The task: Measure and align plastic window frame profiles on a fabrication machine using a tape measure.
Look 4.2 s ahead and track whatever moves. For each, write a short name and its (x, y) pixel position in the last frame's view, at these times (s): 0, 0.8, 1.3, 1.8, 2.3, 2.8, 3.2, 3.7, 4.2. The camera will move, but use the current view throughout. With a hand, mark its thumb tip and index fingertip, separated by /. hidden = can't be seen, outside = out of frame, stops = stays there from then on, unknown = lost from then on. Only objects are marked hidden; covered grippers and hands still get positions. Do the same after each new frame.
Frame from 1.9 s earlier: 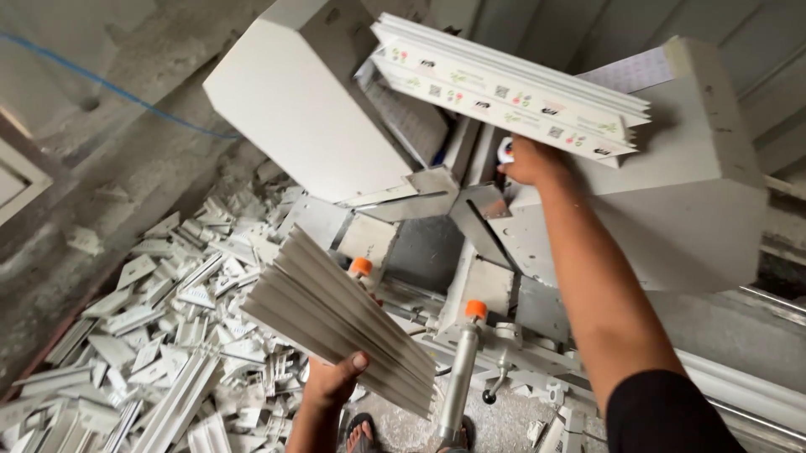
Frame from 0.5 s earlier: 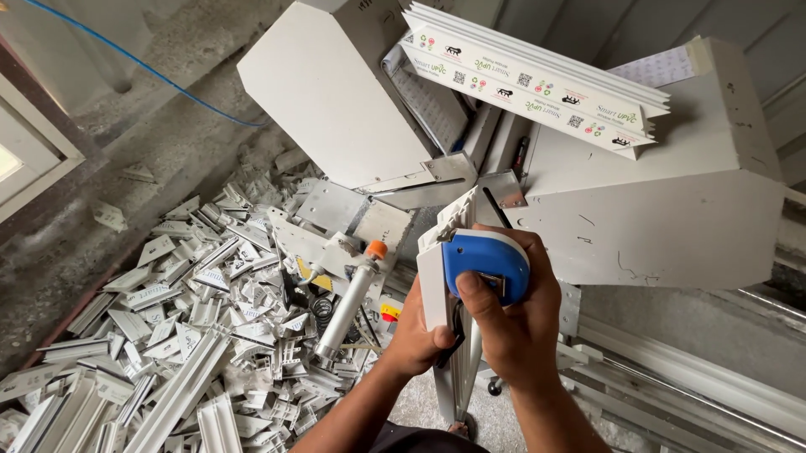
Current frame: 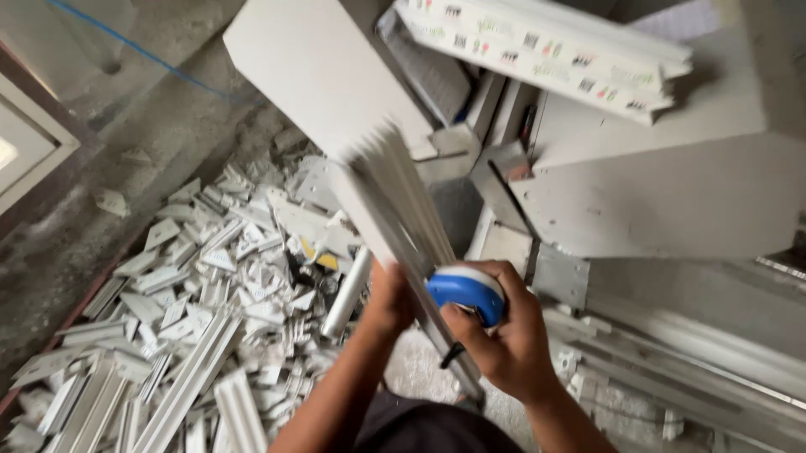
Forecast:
blue and white tape measure: (466, 293) (516, 365) (536, 359) (528, 158) (526, 110) stops
white mitred plastic profile: (413, 239) (306, 202) (386, 262) (410, 310) (411, 311) (442, 317) (388, 302) (390, 291) (424, 213)
white mitred plastic profile: (388, 258) (260, 229) (342, 283) (391, 347) (402, 359) (421, 360) (361, 331) stops
left hand: (388, 268)/(412, 228) (211, 210)/(233, 150) (392, 316)/(384, 247) (417, 413)/(375, 303) (405, 404)/(370, 294) (468, 398)/(487, 300) (415, 361)/(442, 303) (411, 289)/(398, 291) (440, 215)/(436, 203)
right hand: (451, 311)/(458, 276) (496, 389)/(501, 345) (511, 378)/(520, 342) (529, 175)/(536, 146) (457, 268)/(453, 235) (465, 395)/(465, 381) (508, 424)/(513, 426) (508, 411)/(514, 405) (528, 424)/(532, 421)

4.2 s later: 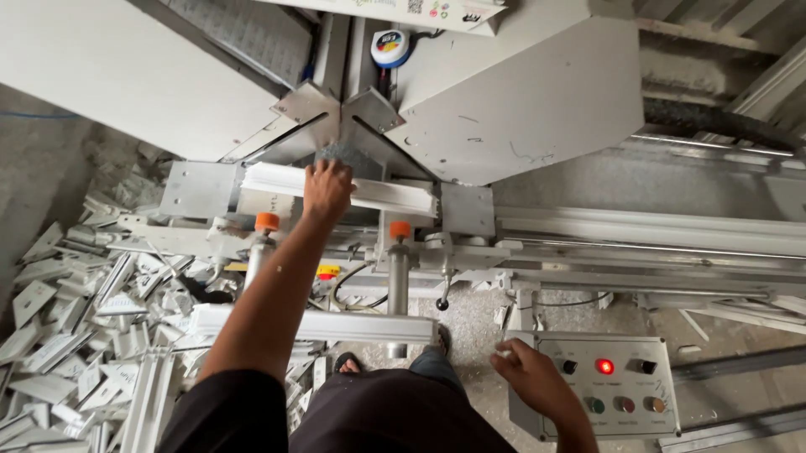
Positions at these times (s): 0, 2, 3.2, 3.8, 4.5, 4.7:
white mitred plastic profile: (340, 189) (336, 175) (338, 180) (340, 179) (344, 184) (322, 194)
left hand: (357, 185)/(348, 175) (377, 175)/(374, 186) (382, 180)/(379, 190) (379, 185)/(364, 199) (347, 186)/(347, 170) (298, 198)/(291, 169)

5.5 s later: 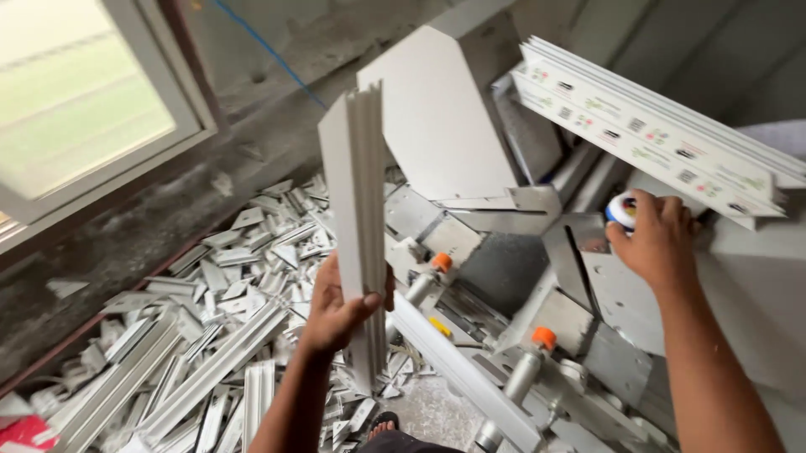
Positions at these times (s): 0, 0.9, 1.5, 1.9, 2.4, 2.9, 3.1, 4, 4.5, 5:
blue and white tape measure: (623, 211) outside (803, 357) (651, 358) (605, 432) (604, 430) (643, 431) (616, 183) stops
white mitred plastic profile: (358, 233) (592, 326) (591, 321) (569, 214) (535, 201) (523, 196) (521, 167) (478, 259) (496, 238) (489, 225)
left hand: (381, 299)/(384, 264) (574, 392)/(556, 347) (572, 392)/(557, 344) (571, 244)/(565, 242) (509, 114)/(549, 132) (477, 116)/(534, 133) (537, 206)/(515, 188) (488, 277)/(505, 254) (512, 261)/(499, 243) (524, 245)/(514, 255)
right hand: (615, 230)/(635, 200) outside outside (643, 361)/(663, 337) (575, 422)/(610, 399) (575, 422)/(613, 398) (612, 426)/(646, 407) (654, 283)/(672, 255) outside outside

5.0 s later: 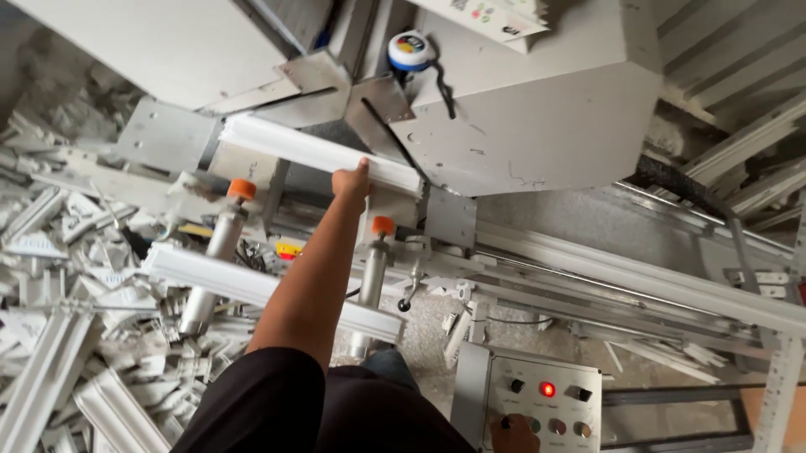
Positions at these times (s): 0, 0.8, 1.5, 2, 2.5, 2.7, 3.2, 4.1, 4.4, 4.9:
blue and white tape measure: (409, 52) (409, 52) (409, 52) (409, 52) (409, 52) (409, 52) (409, 52) (409, 52) (431, 76) (408, 79)
white mitred plastic profile: (322, 155) (334, 147) (333, 164) (326, 175) (336, 176) (334, 177) (329, 172) (346, 194) (290, 215) (275, 147)
left hand: (366, 160)/(362, 175) (382, 159)/(375, 171) (372, 172)/(368, 181) (369, 179)/(365, 186) (373, 180)/(369, 187) (371, 179)/(367, 185) (361, 183)/(345, 183) (333, 204)/(339, 174) (321, 225)/(314, 188) (333, 203)/(320, 158)

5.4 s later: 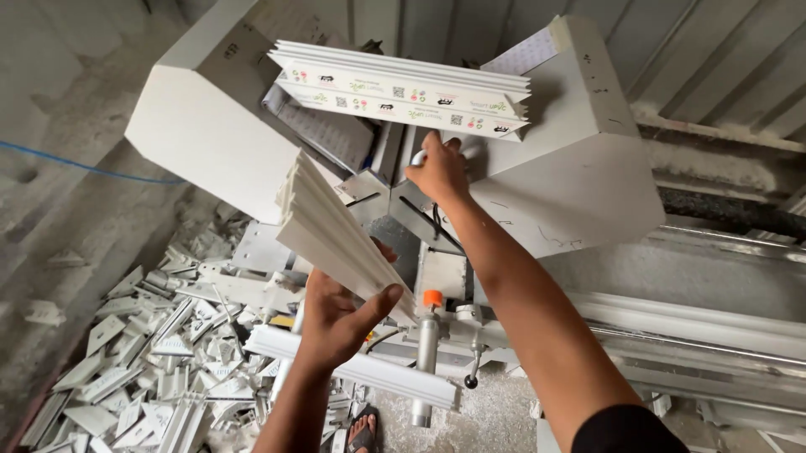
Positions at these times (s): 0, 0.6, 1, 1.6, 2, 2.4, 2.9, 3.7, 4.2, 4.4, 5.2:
blue and white tape measure: (426, 156) (627, 311) (746, 394) (629, 400) outside outside outside outside outside outside outside
white mitred plastic profile: (340, 245) (499, 304) (583, 381) (553, 325) (499, 250) (496, 248) (481, 250) (447, 272) (364, 248) (369, 244) (367, 237)
left hand: (395, 291)/(384, 255) (517, 346)/(499, 306) (591, 429)/(574, 383) (565, 336)/(560, 325) (471, 176)/(504, 192) (443, 176)/(492, 177) (431, 173)/(488, 170) (476, 292)/(453, 248) (393, 268)/(392, 237) (403, 257)/(385, 244) (401, 243)/(403, 252)
right hand: (408, 174)/(424, 152) (627, 315)/(629, 271) (759, 404)/(789, 351) (634, 417)/(655, 373) outside outside outside outside outside outside/(621, 448) outside

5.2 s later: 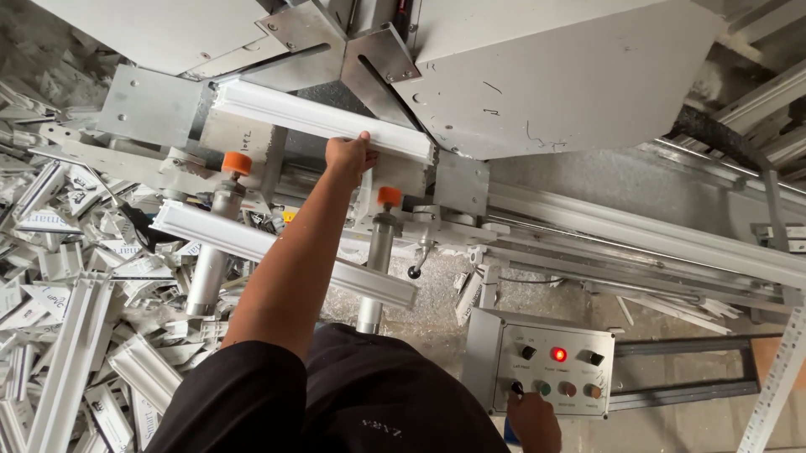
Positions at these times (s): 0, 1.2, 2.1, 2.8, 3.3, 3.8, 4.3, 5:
blue and white tape measure: (513, 430) (554, 414) (576, 421) (516, 413) (528, 405) (619, 380) outside outside
white mitred plastic profile: (325, 121) (327, 123) (331, 121) (322, 122) (331, 127) (513, 150) (688, 343) (682, 356)
left hand: (367, 132)/(368, 144) (358, 132)/(356, 139) (361, 128)/(358, 132) (359, 131)/(344, 137) (349, 144)/(348, 111) (466, 185)/(480, 126) (641, 398)/(693, 358) (631, 403)/(702, 352)
right hand: (511, 394)/(523, 408) (561, 384)/(592, 385) (577, 387)/(607, 385) (526, 385)/(538, 386) (547, 381)/(540, 378) (626, 391)/(625, 360) outside outside

